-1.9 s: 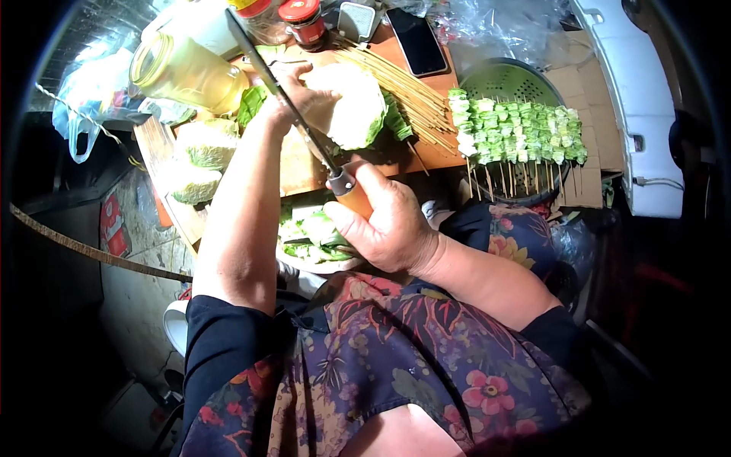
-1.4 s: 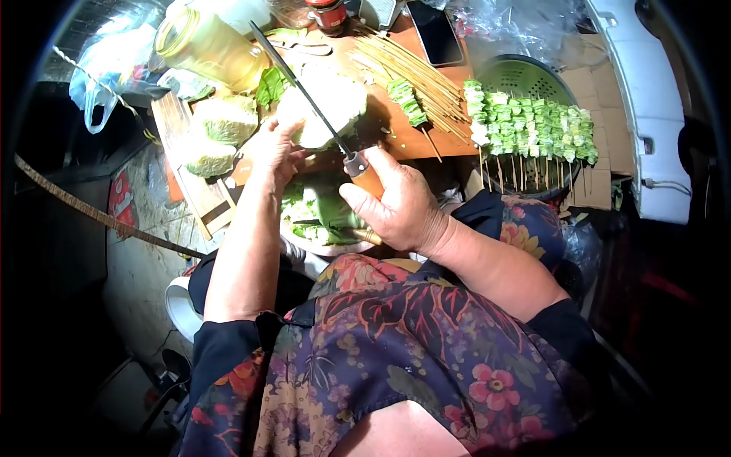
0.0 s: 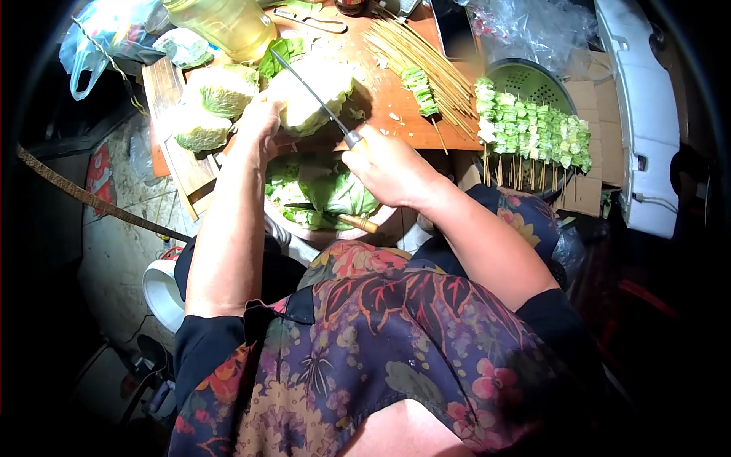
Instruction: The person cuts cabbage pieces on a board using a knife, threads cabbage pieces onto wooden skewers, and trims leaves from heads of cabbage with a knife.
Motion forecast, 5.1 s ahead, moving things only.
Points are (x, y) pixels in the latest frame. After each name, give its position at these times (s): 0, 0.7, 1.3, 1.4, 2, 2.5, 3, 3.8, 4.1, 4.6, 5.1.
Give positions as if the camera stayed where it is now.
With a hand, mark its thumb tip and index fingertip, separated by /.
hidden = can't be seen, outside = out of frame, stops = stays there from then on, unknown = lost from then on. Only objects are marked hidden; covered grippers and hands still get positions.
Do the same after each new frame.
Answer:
cleaver with wooden handle: (320, 103) (315, 103) (344, 153) (352, 152) (353, 142) (346, 124) (344, 133) (462, 55) (481, 29) (426, 113) (411, 139)
large pale cabbage chunk: (315, 94) (337, 80) (337, 80) (337, 80) (337, 80) (337, 80) (337, 80) (337, 80) (336, 78) (311, 115) (313, 120)
pale cabbage wedge: hidden (278, 109) (291, 117) (289, 117) (293, 117) (292, 114) (202, 122) (226, 137) stops
left hand: (287, 96)/(288, 91) (269, 106)/(255, 96) (289, 140)/(259, 121) (285, 138)/(256, 118) (291, 135)/(261, 115) (301, 138)/(265, 113) (230, 136)/(224, 95) (311, 72)/(293, 59) (337, 75)/(331, 71) (309, 115)/(286, 101) (303, 118)/(301, 115)
right hand: (353, 160)/(357, 166) (337, 150)/(348, 142) (328, 200)/(344, 183) (330, 199)/(346, 182) (332, 189)/(347, 173) (337, 167)/(350, 152) (335, 174)/(346, 156) (373, 161)/(380, 138) (387, 146)/(390, 136) (372, 174)/(380, 153) (364, 194)/(380, 178)

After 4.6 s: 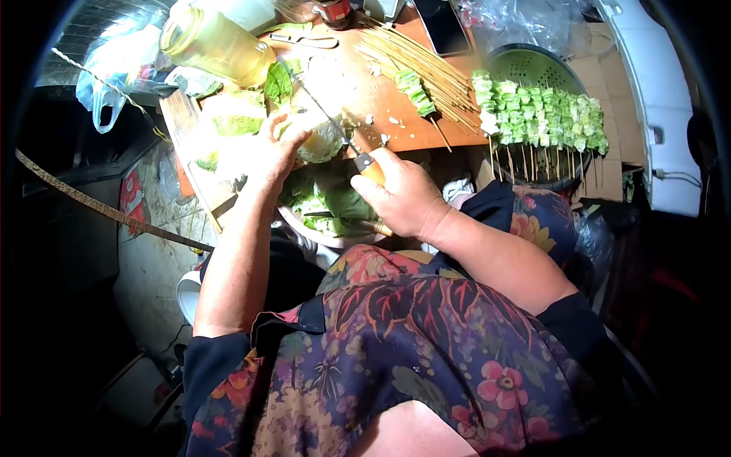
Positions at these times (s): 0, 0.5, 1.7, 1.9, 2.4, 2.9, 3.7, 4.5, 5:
cleaver with wooden handle: (327, 118) (343, 141) (352, 117) (344, 123) (355, 130) (311, 218) (285, 125) stops
large pale cabbage chunk: (314, 129) (317, 133) (325, 126) (320, 129) (311, 138) (207, 133) (222, 108) (280, 109) (318, 102)
left hand: (307, 129)/(287, 119) (304, 133)/(303, 131) (331, 126)/(309, 111) (313, 137)/(292, 120) (304, 143)/(285, 124) (182, 155)/(195, 138) (194, 132)/(191, 117) (252, 131)/(247, 110) (266, 133)/(270, 84)
right hand: (358, 178)/(368, 157) (357, 198)/(373, 181) (372, 158)/(381, 145) (366, 163)/(378, 149) (387, 148)/(402, 141) (387, 200)/(392, 182) (303, 163)/(294, 145) (265, 125)/(271, 107) (314, 114)/(306, 84)

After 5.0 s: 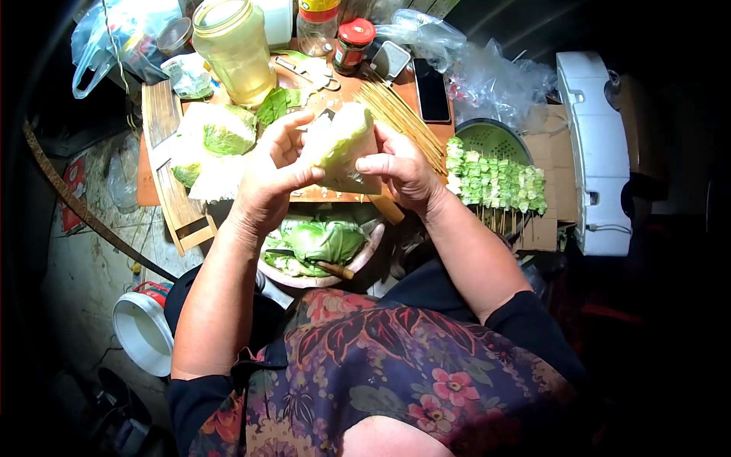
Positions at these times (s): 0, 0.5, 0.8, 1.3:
large pale cabbage chunk: (342, 146) (347, 151) (346, 152) (332, 171)
left hand: (322, 168)/(314, 117) (300, 166)/(312, 128) (310, 167)/(318, 122) (325, 174)/(317, 153)
right hand: (363, 162)/(342, 128) (373, 164)/(350, 128) (361, 160)/(352, 130) (330, 186)/(338, 153)

